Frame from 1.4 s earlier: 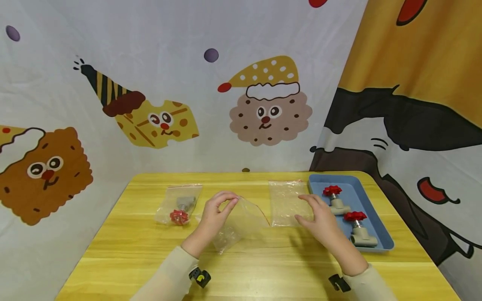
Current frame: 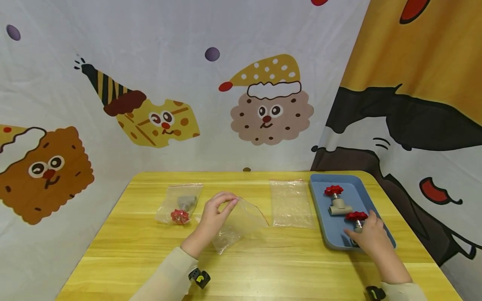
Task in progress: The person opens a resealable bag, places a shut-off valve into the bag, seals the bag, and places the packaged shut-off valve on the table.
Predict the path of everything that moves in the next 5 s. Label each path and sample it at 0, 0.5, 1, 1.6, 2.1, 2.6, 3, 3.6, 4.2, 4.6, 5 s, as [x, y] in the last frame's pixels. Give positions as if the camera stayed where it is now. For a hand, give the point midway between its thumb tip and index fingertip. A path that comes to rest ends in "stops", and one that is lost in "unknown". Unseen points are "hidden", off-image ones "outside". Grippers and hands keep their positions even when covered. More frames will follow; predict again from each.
gray shut-off valve with red handwheel: [361, 230] [361, 229] [360, 229] [358, 213] [339, 206] [333, 205] [332, 207] [326, 207] [313, 208] [302, 209] [289, 210]
right hand: [362, 222] [360, 235] [360, 233] [358, 220] [340, 211] [334, 206] [334, 205] [333, 206] [319, 208] [309, 211] [296, 210]

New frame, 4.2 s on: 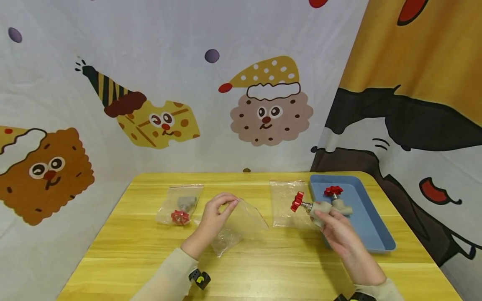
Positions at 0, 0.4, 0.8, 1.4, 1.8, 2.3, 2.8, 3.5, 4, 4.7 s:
gray shut-off valve with red handwheel: [313, 208] [301, 210] [289, 210] [273, 207] [267, 209] [263, 212] [261, 214] [259, 218] [258, 219] [251, 219]
right hand: [318, 208] [309, 211] [296, 210] [279, 214] [270, 218] [266, 221] [264, 224] [263, 221] [264, 216] [254, 214]

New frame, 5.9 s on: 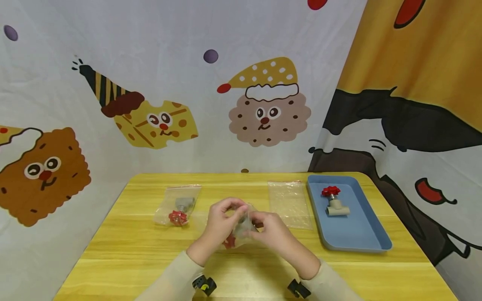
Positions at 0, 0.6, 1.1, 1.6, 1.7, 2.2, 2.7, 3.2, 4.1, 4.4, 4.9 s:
clear resealable plastic bag: [234, 227] [240, 223] [244, 224] [251, 224] [252, 225] [251, 226] [245, 225] [242, 228] stops
gray shut-off valve with red handwheel: [240, 228] [240, 227] [242, 231] [255, 230] [257, 232] [255, 231] [245, 233] [243, 233] stops
left hand: [248, 208] [238, 203] [235, 201] [232, 202] [232, 203] [234, 205] [239, 208] [242, 209] stops
right hand: [242, 226] [256, 228] [273, 217] [277, 210] [278, 208] [278, 209] [269, 212] [248, 212] stops

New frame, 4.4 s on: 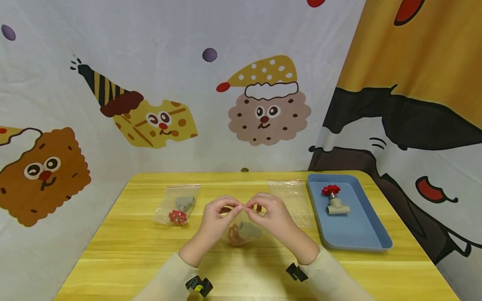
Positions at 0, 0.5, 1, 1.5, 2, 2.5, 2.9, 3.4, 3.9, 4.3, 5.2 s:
gray shut-off valve with red handwheel: [243, 232] [240, 233] [241, 232] [239, 232] [239, 231] [238, 231] [237, 231] [238, 232] [237, 229] stops
left hand: [243, 208] [243, 207] [241, 206] [239, 205] [239, 204] [236, 204] [235, 203] [234, 202] [232, 202] [230, 201] [226, 199]
right hand: [246, 211] [246, 212] [249, 213] [250, 214] [253, 216] [255, 217] [257, 217] [259, 219] [261, 219] [262, 220] [267, 222]

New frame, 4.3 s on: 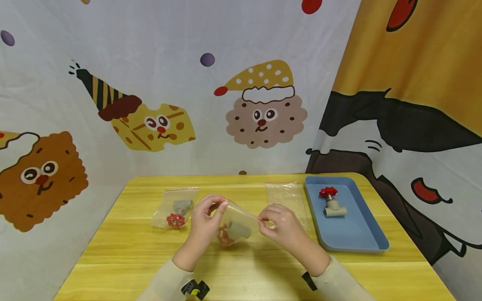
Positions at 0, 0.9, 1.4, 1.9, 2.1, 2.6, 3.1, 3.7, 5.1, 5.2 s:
gray shut-off valve with red handwheel: [234, 232] [232, 231] [233, 231] [232, 232] [231, 230] [232, 230] [234, 231] [227, 229] stops
right hand: [260, 222] [265, 224] [266, 225] [267, 226] [267, 225] [268, 224] [272, 224] [298, 213] [379, 221] [378, 221]

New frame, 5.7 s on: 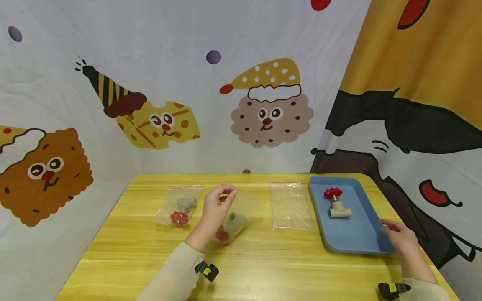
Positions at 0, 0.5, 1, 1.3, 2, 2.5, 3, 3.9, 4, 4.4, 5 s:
clear resealable plastic bag: [236, 217] [235, 213] [235, 212] [235, 212] [236, 212] [234, 204] [232, 206] stops
gray shut-off valve with red handwheel: [231, 227] [233, 224] [233, 222] [233, 223] [234, 221] [236, 215] stops
left hand: [238, 192] [242, 188] [241, 189] [236, 192] [232, 220] [230, 214] [227, 212] [222, 206] [222, 207] [219, 204] [258, 199]

